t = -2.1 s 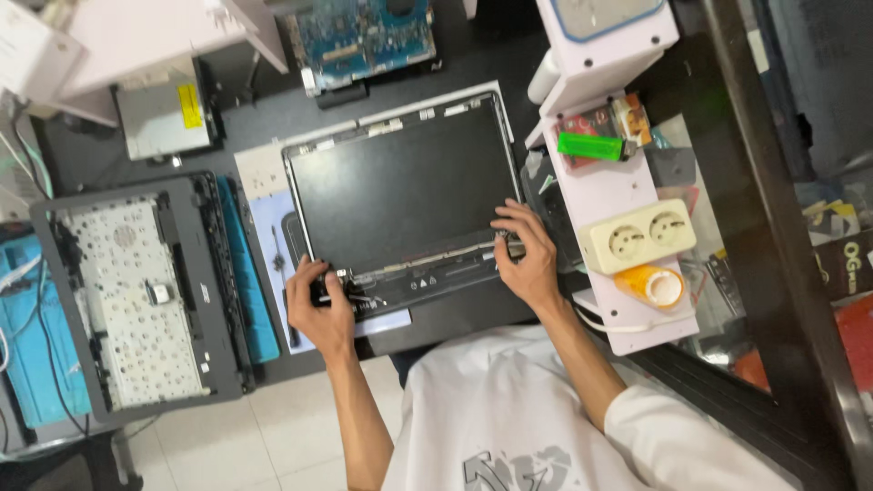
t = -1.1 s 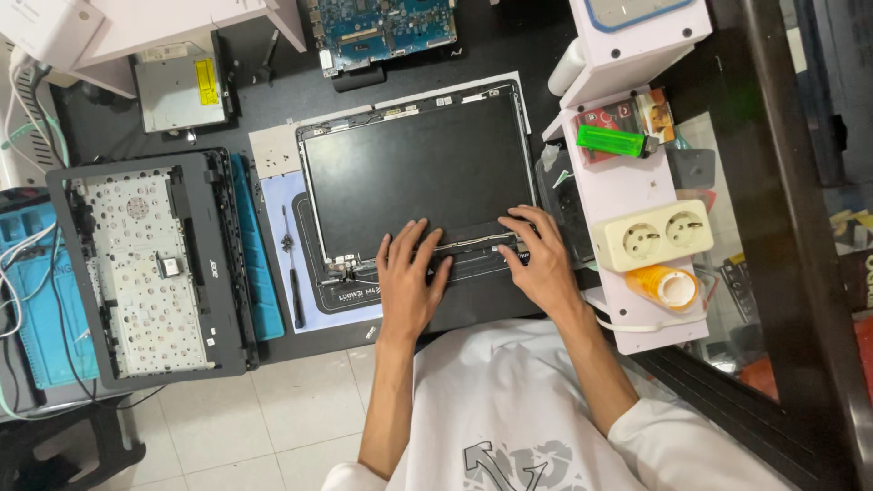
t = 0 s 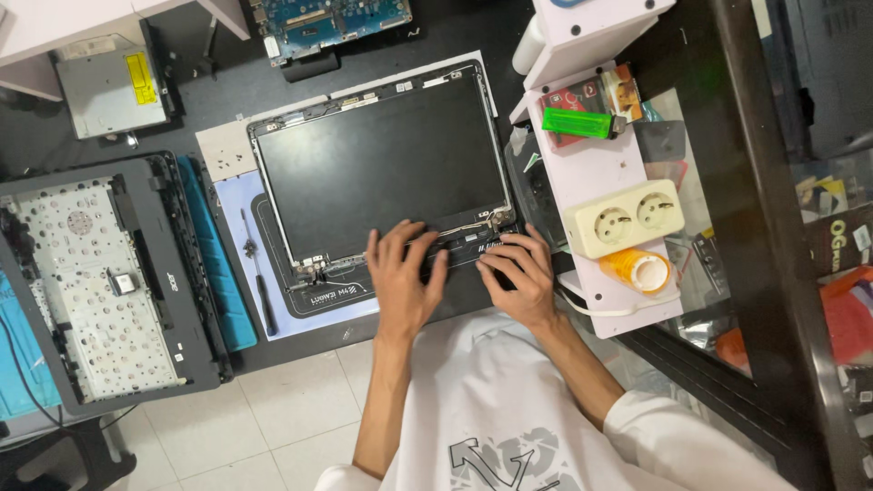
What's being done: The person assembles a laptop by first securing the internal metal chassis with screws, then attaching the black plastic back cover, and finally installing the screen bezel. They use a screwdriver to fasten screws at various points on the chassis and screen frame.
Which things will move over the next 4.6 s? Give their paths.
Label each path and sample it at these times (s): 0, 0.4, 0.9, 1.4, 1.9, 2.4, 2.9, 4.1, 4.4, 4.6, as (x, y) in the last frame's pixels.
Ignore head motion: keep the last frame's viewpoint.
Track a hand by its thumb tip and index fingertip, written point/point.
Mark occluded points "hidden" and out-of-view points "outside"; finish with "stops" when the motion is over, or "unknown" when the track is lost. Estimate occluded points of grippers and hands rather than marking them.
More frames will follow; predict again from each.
laptop screen assembly: (381, 165) (374, 177) (374, 174) (371, 170) (369, 167) (366, 163) stops
black-handled screwdriver: (258, 274) (258, 274) (258, 274) (258, 274) (258, 274) (240, 290) (358, 238) (473, 202) (473, 212) hidden
left hand: (442, 253)/(434, 237) (427, 244)/(419, 222) (394, 239)/(361, 204) (392, 233)/(364, 197) (381, 238)/(365, 208) (247, 315)/(236, 318) (349, 242)/(344, 238) (440, 211)/(452, 200) (442, 214)/(451, 202) (466, 220)/(471, 206)
right hand: (485, 262)/(486, 258) (488, 245)/(495, 219) (475, 229)/(478, 204) (473, 225)/(474, 206) (473, 226)/(475, 206) (468, 231)/(472, 223) (485, 229)/(489, 219) stops

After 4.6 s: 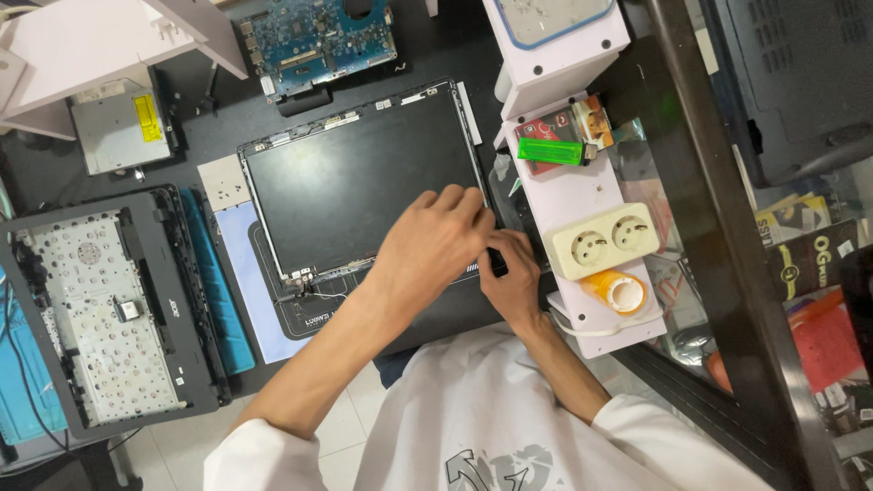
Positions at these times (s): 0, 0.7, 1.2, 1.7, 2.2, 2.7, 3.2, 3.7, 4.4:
left hand: (460, 239)/(464, 225) (512, 224)/(509, 226) (511, 221)/(513, 211) (489, 222)/(490, 215) (491, 226)/(488, 216) (485, 222)/(485, 209) (472, 222)/(472, 212) (444, 226)/(451, 216) (347, 258)/(338, 264)
right hand: (483, 249)/(486, 241) (484, 260)/(486, 243) (487, 253)/(502, 226) (481, 239)/(495, 209) (481, 238)/(491, 215) (483, 241)/(493, 222) (492, 235)/(492, 223) (489, 238)/(487, 221) (458, 236)/(464, 233)

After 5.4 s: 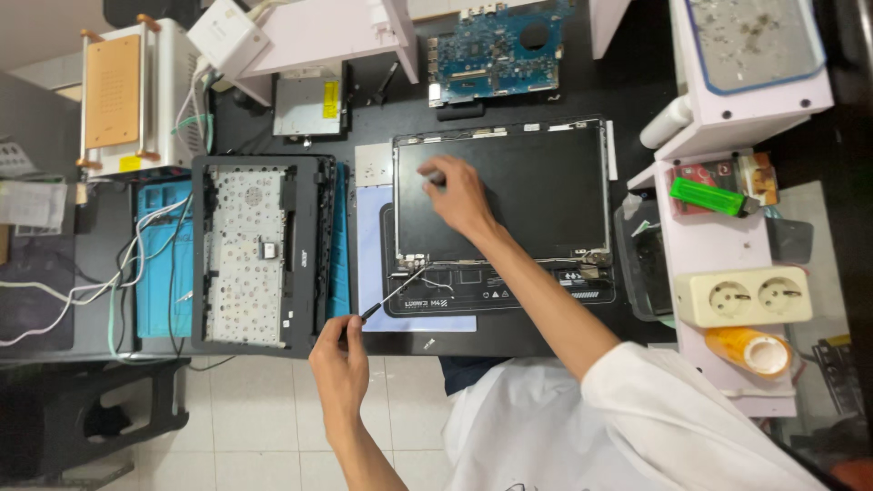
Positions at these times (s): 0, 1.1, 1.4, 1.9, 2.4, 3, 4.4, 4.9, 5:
black-handled screwdriver: (382, 301) (560, 248) (565, 243) hidden hidden hidden hidden hidden hidden
left hand: (355, 315)/(358, 320) (549, 245)/(536, 248) (557, 238)/(541, 242) (585, 255)/(599, 245) (584, 250)/(599, 245) (602, 258)/(614, 251) (597, 252)/(619, 240) stops
right hand: (424, 189)/(421, 175) (586, 281)/(592, 266) (592, 284)/(587, 268) (593, 280)/(596, 269) stops

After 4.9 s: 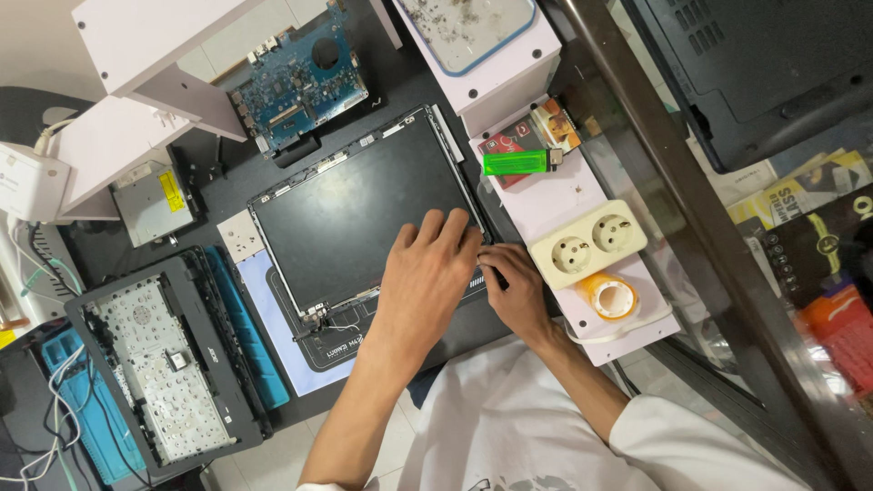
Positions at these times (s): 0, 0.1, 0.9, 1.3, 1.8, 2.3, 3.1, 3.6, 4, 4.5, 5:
black-handled screwdriver: hidden hidden hidden hidden hidden hidden hidden hidden (413, 258) (377, 304) (284, 329)
left hand: (450, 263)/(463, 245) (452, 262)/(463, 246) (486, 255)/(490, 260) (495, 248)/(494, 236) (469, 248)/(473, 232) (447, 239)/(448, 231) (439, 246)/(442, 234) (441, 261)/(443, 247) (410, 258)/(397, 264) (359, 303)/(349, 312) (265, 348)/(271, 346)
right hand: (485, 265)/(482, 256) (484, 265)/(481, 256) (481, 276)/(486, 257) (485, 273)/(489, 259) (475, 273)/(481, 248) (483, 265)/(483, 257) (482, 265)/(481, 251) (482, 266)/(478, 243) (483, 268)/(476, 242) (453, 273)/(453, 255) (384, 279)/(374, 272)

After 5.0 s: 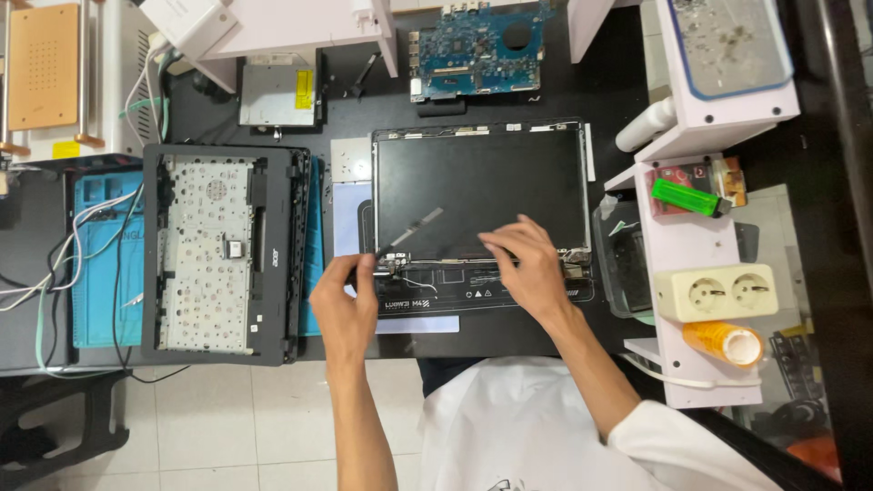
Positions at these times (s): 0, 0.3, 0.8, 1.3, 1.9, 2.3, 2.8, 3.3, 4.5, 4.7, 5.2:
black-handled screwdriver: (390, 247) (346, 253) (347, 253) (349, 247) (531, 122) (550, 104) (569, 93) (575, 90) hidden hidden hidden
left hand: (369, 255)/(367, 258) (332, 272)/(340, 280) (338, 281)/(344, 283) (340, 273)/(346, 278) (518, 123)/(510, 120) (541, 97)/(534, 95) (549, 83)/(561, 76) (554, 80)/(569, 75) (593, 78)/(602, 71) (576, 73)/(585, 67) (600, 99)/(605, 92)
right hand: (490, 244)/(485, 233) (396, 205)/(393, 200) (361, 178)/(359, 174) (506, 223)/(513, 221) (563, 271)/(572, 246) stops

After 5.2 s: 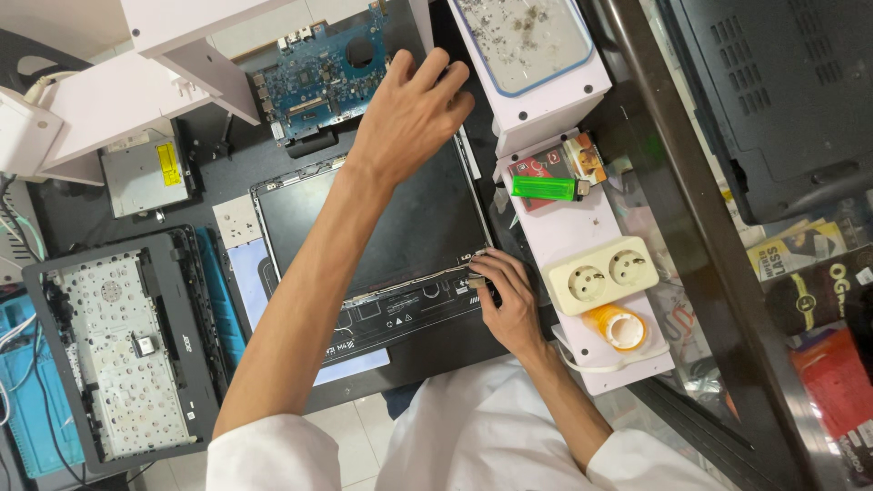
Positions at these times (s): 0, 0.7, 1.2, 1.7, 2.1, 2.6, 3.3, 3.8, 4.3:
left hand: (446, 111)/(448, 103) (435, 109)/(443, 97) (437, 107)/(442, 96) (439, 107)/(445, 94) (440, 88)/(438, 84) (427, 87)/(433, 77) (449, 71)/(447, 75) (445, 72)/(444, 74) (268, 254)/(255, 257)

